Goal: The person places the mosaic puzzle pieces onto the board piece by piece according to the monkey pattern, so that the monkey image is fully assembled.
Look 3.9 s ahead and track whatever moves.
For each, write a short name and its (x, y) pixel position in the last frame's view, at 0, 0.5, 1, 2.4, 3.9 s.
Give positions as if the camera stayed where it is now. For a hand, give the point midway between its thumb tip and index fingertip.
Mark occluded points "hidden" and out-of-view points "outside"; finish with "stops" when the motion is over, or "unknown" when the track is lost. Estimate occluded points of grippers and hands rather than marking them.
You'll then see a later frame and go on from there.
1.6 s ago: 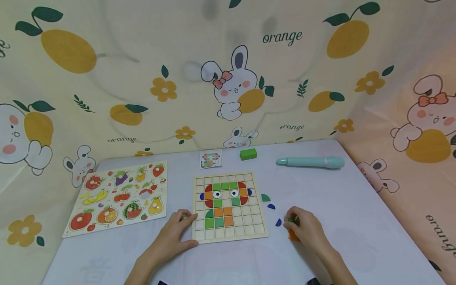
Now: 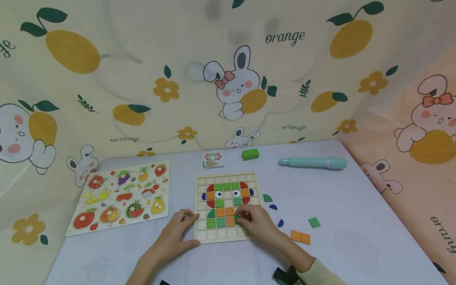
right hand: (240, 218) (241, 218) (241, 220) (289, 213) (310, 218)

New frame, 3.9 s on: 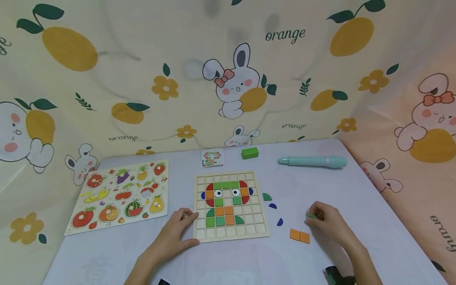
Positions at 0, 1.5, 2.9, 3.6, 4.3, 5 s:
green square tile: (312, 217) (221, 232) stops
orange square tile: (295, 234) (295, 234) (295, 233) (250, 229) (232, 230) (231, 230)
right hand: (309, 217) (223, 230) (295, 235) (254, 227) (235, 228) (256, 218)

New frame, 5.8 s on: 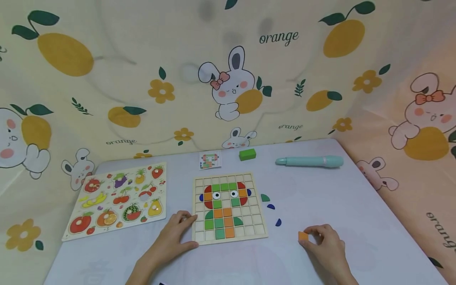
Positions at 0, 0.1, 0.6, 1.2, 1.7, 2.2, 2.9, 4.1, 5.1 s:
orange square tile: (303, 236) (304, 236) (283, 225) (213, 232) (209, 235) stops
green quarter-circle tile: (265, 198) (265, 198) (265, 198) (265, 198) (265, 198) (265, 198) (265, 198) (265, 199) (202, 231)
right hand: (306, 236) (307, 236) (284, 223) (215, 231) (211, 235) (213, 235) (245, 213) (267, 199) (205, 230)

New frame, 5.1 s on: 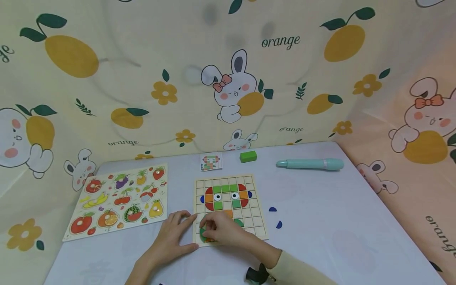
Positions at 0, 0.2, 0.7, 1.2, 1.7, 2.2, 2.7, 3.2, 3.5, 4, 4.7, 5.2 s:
blue semicircle tile: (279, 225) (279, 225) (279, 225) (279, 225) (279, 225) (279, 225) (278, 223) (277, 222) (275, 221) (273, 218) (217, 217) (201, 221)
right hand: (206, 232) (201, 237) (201, 236) (204, 239) (205, 238) (210, 235) (260, 216) (277, 225) (277, 223) (274, 221) (219, 214) (204, 218)

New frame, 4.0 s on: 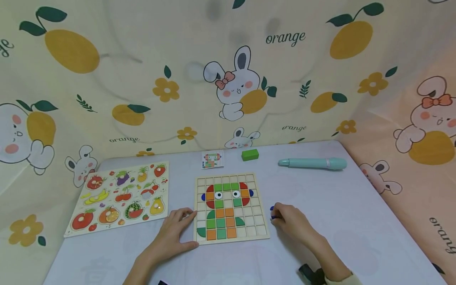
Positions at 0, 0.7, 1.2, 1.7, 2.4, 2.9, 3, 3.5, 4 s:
blue semicircle tile: (274, 217) (218, 215) (202, 219) (200, 223) stops
right hand: (276, 220) (220, 213) (205, 216) (202, 219) (200, 223) (205, 234) (205, 235) (204, 226) (227, 208)

